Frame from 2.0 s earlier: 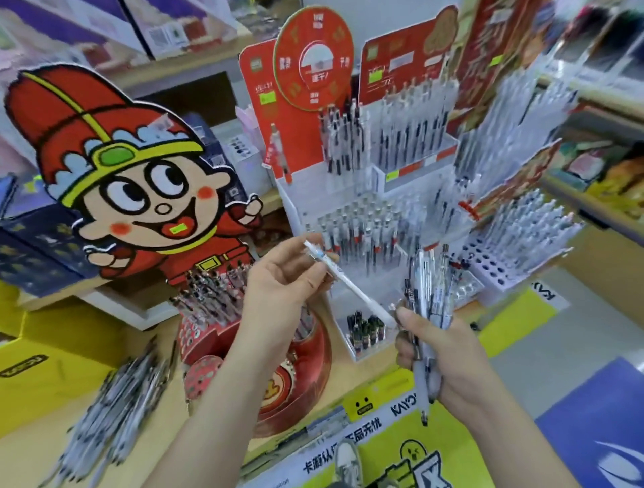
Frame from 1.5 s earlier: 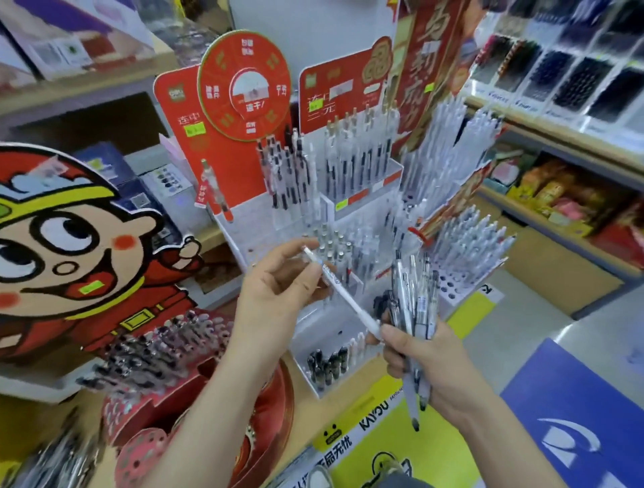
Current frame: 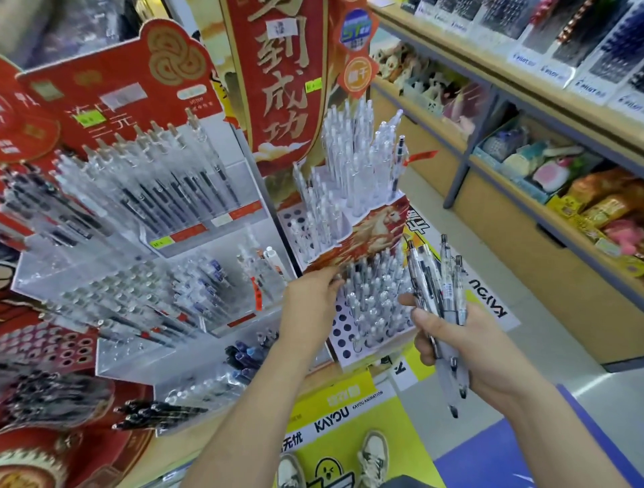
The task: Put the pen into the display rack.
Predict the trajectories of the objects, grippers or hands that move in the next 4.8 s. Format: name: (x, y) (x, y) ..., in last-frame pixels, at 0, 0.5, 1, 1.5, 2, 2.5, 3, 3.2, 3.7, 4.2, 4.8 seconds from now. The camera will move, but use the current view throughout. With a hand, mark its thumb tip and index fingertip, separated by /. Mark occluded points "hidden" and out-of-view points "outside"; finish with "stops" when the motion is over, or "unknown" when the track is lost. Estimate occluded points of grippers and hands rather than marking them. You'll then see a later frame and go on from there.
bunch of assorted pens: (441, 317) (431, 301) (403, 309) (402, 313) (380, 298) (38, 392) outside outside outside outside outside
grey pen with dark clicker: hidden (403, 302) (364, 307) (355, 297) (242, 290) outside outside outside outside outside hidden
left hand: (337, 276)/(337, 271) (323, 276)/(331, 276) (338, 272)/(351, 258) (334, 263)/(334, 247) (234, 269)/(223, 253) outside outside outside outside outside outside
right hand: (413, 314)/(397, 301) (401, 300)/(395, 293) (375, 314)/(367, 306) (375, 321)/(370, 316) (347, 306)/(356, 307) outside/(54, 411) outside outside outside outside outside

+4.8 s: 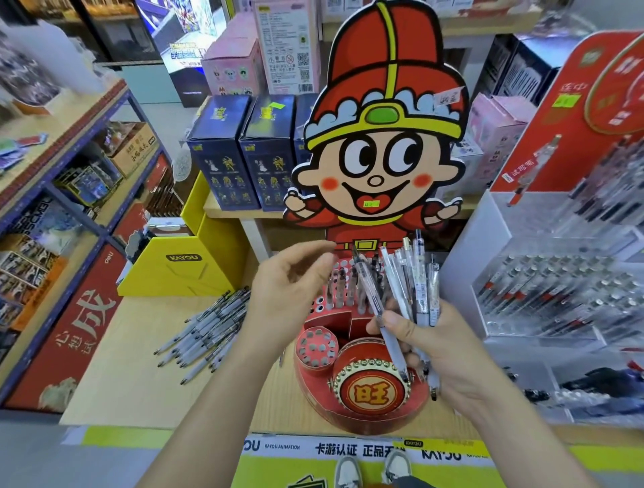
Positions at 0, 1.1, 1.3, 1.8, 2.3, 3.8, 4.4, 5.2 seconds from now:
bunch of assorted pens: (417, 302) (424, 327) (424, 329) (427, 332) (418, 330) (477, 338) outside outside
grey pen with dark clicker: (380, 316) (316, 320) (323, 322) (321, 320) hidden (328, 327) stops
clear pen with orange band: hidden hidden hidden hidden hidden (394, 282) (572, 274) (583, 280)
left hand: (334, 259)/(335, 242) (316, 311)/(318, 298) (331, 314)/(329, 297) (334, 321)/(328, 307) (337, 298)/(342, 289) (365, 254)/(374, 241) (584, 268)/(583, 253) (588, 278)/(595, 269)
right hand: (382, 315)/(379, 314) (401, 317)/(385, 315) (401, 324)/(390, 326) (407, 328)/(396, 343) (392, 333)/(389, 330) (449, 333)/(433, 343) outside outside

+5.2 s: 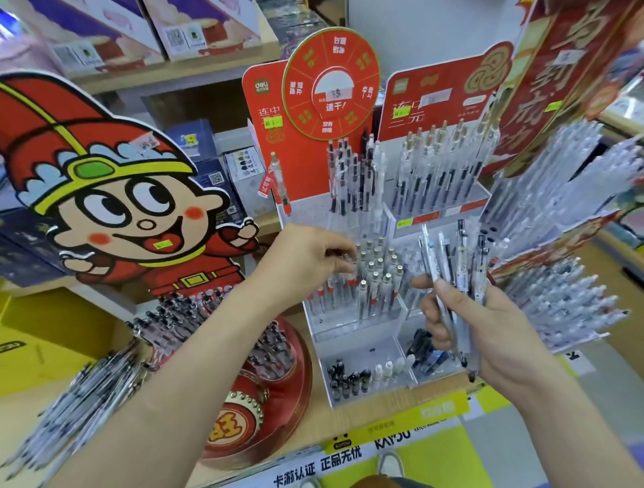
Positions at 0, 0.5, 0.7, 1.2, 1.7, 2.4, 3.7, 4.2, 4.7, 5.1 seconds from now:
bunch of assorted pens: (458, 297) (453, 293) (452, 292) (426, 298) (430, 301) (575, 329) outside outside outside outside
clear pen with orange band: (347, 268) (354, 279) (357, 278) hidden hidden hidden hidden hidden hidden hidden
white retractable pen: hidden (420, 288) (415, 289) (386, 294) (379, 293) (457, 292) (539, 327) (538, 327) hidden hidden
white retractable pen: hidden hidden hidden hidden hidden hidden (634, 299) (624, 305) (612, 311) (604, 294)
left hand: (350, 264)/(353, 256) (359, 270)/(369, 262) (360, 270)/(367, 264) (372, 250)/(377, 239) (356, 244)/(346, 251) (433, 241)/(439, 243) (545, 324)/(543, 317) (540, 325)/(543, 319) (529, 300)/(534, 286) (563, 264)/(579, 255)
right hand: (436, 286)/(409, 289) (421, 287)/(398, 284) (418, 283)/(400, 284) (394, 296)/(381, 295) (399, 304)/(382, 304) (542, 330)/(524, 333) (641, 298)/(631, 295) (632, 304)/(618, 298) (624, 311)/(597, 302) (611, 302)/(585, 303)

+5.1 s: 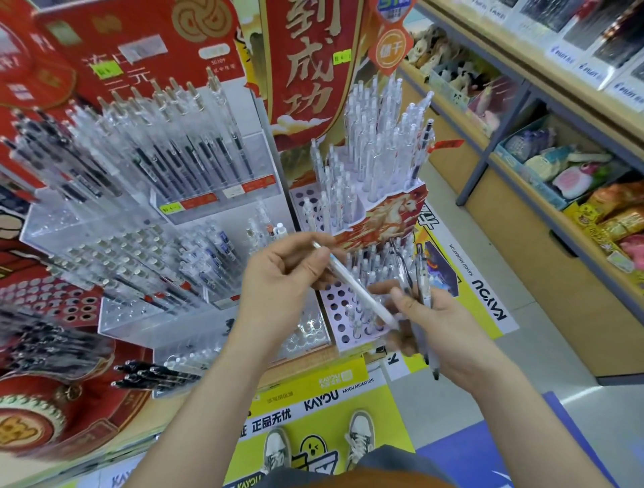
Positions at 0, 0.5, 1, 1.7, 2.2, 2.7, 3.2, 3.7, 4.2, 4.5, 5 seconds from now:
white retractable pen: (357, 287) (333, 287) (352, 299) (356, 293) hidden hidden hidden hidden hidden hidden hidden
grey pen with dark clicker: hidden (419, 297) (413, 295) (395, 293) (368, 276) (331, 273) outside outside outside outside outside
grey pen with dark clicker: hidden (441, 303) (443, 304) (433, 305) (416, 297) (351, 264) (66, 350) outside outside outside outside
left hand: (323, 253)/(335, 244) (324, 270)/(330, 261) (346, 294)/(353, 283) (333, 299)/(356, 283) (355, 260)/(352, 239) (317, 260)/(318, 250) outside/(9, 349) outside outside outside outside
right hand: (389, 291)/(370, 292) (408, 281)/(388, 272) (406, 293)/(386, 287) (399, 289)/(379, 276) (377, 292)/(367, 283) (335, 290)/(333, 281) (3, 415)/(88, 369) outside outside outside outside

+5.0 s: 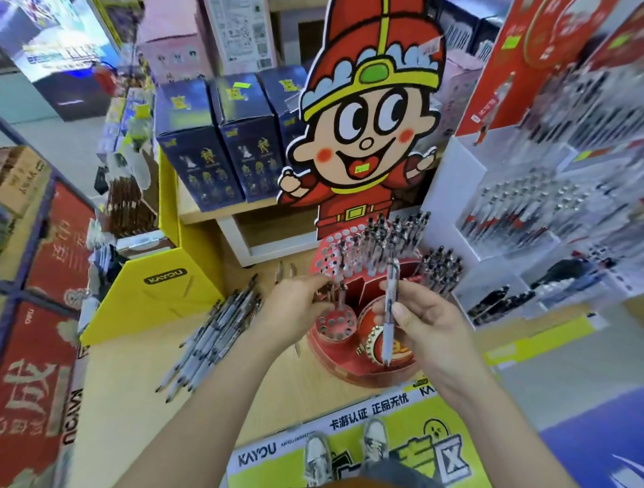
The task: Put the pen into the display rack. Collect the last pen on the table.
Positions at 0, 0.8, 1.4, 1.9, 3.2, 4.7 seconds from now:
grey pen with dark clicker: (389, 312) (304, 289) (323, 297) (324, 301) hidden hidden
left hand: (334, 304)/(336, 277) (293, 275)/(298, 267) (327, 296)/(328, 284) (305, 309)/(304, 282) (208, 349)/(197, 339) (210, 359)/(218, 317)
right hand: (392, 307)/(381, 287) (394, 296)/(382, 288) (378, 310)/(364, 304) (346, 329)/(331, 326) (238, 355)/(264, 335) (207, 327)/(206, 337)

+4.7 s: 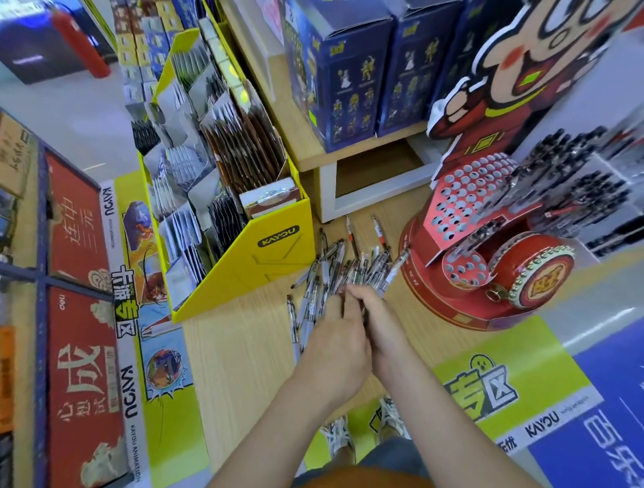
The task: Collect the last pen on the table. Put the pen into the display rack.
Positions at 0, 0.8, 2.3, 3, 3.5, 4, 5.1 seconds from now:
bunch of grey pens: (354, 287) (402, 324) outside outside outside outside outside
grey pen with dark clicker: hidden (322, 296) (520, 242) (511, 237) (503, 241) hidden hidden
grey pen with dark clicker: hidden hidden hidden (608, 268) (612, 260) (596, 260) (537, 248)
left hand: (357, 320)/(351, 275) (310, 273)/(310, 260) (527, 230)/(524, 219) (512, 235)/(517, 223) (519, 229)/(508, 223) (584, 213)/(559, 209) (545, 229)/(541, 223)
right hand: (341, 287)/(335, 298) (350, 306)/(347, 296) (613, 284)/(620, 301) (602, 276)/(618, 287) (627, 274)/(606, 261) (607, 271)/(598, 269) (629, 262)/(597, 256)

